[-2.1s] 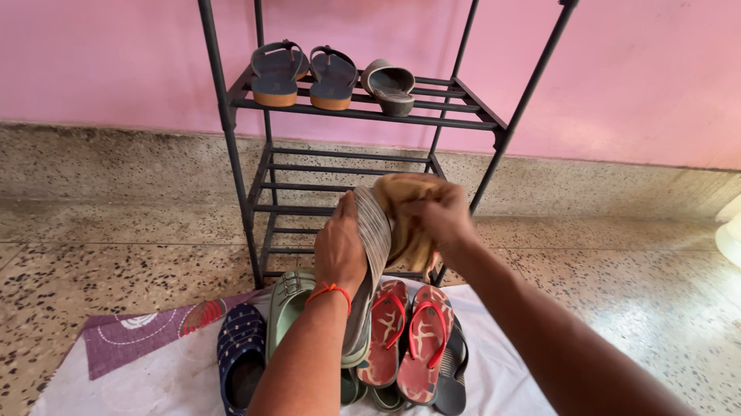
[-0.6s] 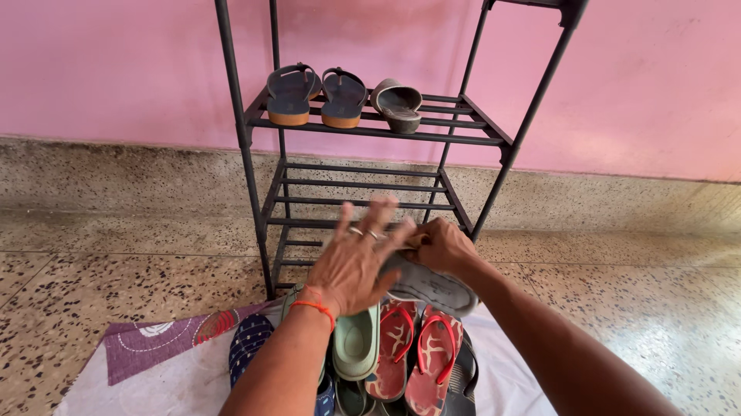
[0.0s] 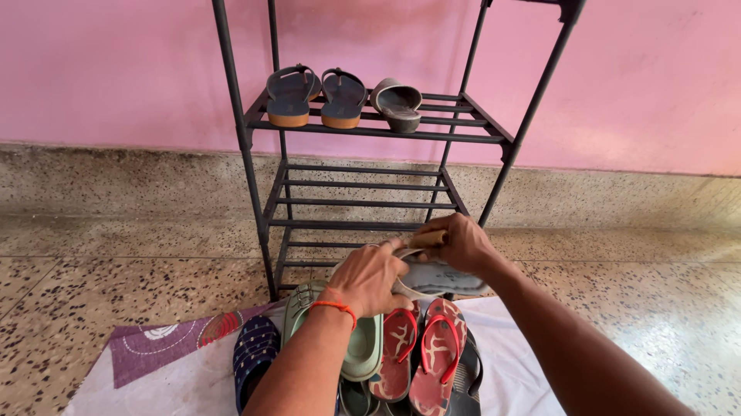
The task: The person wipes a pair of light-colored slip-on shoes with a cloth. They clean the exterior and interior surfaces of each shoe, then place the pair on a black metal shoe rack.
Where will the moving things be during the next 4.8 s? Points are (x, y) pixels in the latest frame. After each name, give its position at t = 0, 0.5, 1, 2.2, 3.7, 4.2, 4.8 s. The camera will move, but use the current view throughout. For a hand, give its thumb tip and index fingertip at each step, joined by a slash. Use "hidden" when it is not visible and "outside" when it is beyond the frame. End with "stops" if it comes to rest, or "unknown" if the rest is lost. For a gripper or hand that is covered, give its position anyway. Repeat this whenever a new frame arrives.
light grey slip-on shoe: (415, 275) (364, 227) (335, 219) (376, 240) (353, 235) (350, 251) (368, 250)
tan cleaning cloth: (426, 240) (439, 235) (363, 295) (432, 281) (443, 269) (450, 310) (436, 363)
left hand: (406, 312)/(397, 280) (375, 232)/(363, 246) (350, 209)/(341, 231) (372, 257)/(388, 258) (361, 253)/(367, 256) (353, 269)/(352, 260) (361, 251)/(362, 254)
right hand: (421, 252)/(416, 235) (430, 212)/(432, 204) (367, 271)/(357, 249) (430, 254)/(417, 245) (433, 233)/(425, 223) (412, 273)/(411, 261) (391, 296)/(392, 288)

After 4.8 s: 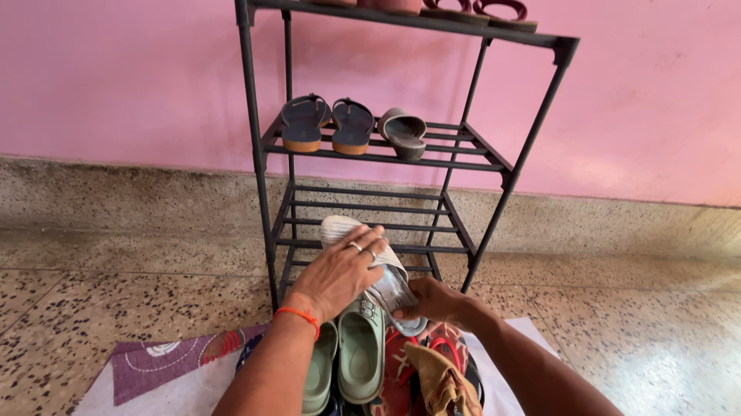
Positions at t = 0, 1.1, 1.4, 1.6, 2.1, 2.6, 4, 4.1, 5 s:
light grey slip-on shoe: (375, 268) (448, 167) (458, 159) (463, 161) (461, 157) (457, 156) (460, 138) stops
left hand: (369, 270)/(370, 272) (439, 204)/(439, 178) (468, 194)/(456, 177) (475, 201)/(464, 185) (475, 202)/(462, 183) (435, 184)/(406, 151) (416, 215)/(406, 167) (413, 224)/(403, 178) (398, 340)/(385, 304)
right hand: (397, 314)/(397, 305) (438, 254)/(448, 207) (466, 211)/(475, 187) (469, 209)/(477, 191) (468, 193)/(472, 179) (453, 183)/(469, 177) (444, 203)/(448, 179) (437, 211)/(440, 189) (427, 370)/(425, 345)

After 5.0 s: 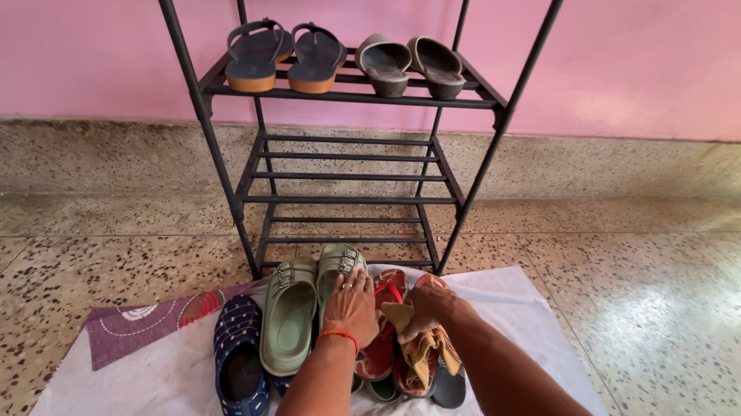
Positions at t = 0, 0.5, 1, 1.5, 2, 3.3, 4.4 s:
tan cleaning cloth: (421, 343) (392, 306) (386, 304) (372, 300) (394, 311) (366, 298) (359, 266)
left hand: (378, 311)/(365, 273) (364, 300)/(361, 267) (364, 268)/(363, 275) (337, 271)/(350, 274) (381, 284)/(378, 290) (361, 293)/(365, 271) (333, 221)/(362, 244)
right hand: (409, 340)/(409, 315) (374, 268)/(381, 284) (375, 255)/(381, 256) (372, 302)/(357, 240) (394, 268)/(397, 263) (379, 260)/(372, 268) (350, 259)/(352, 233)

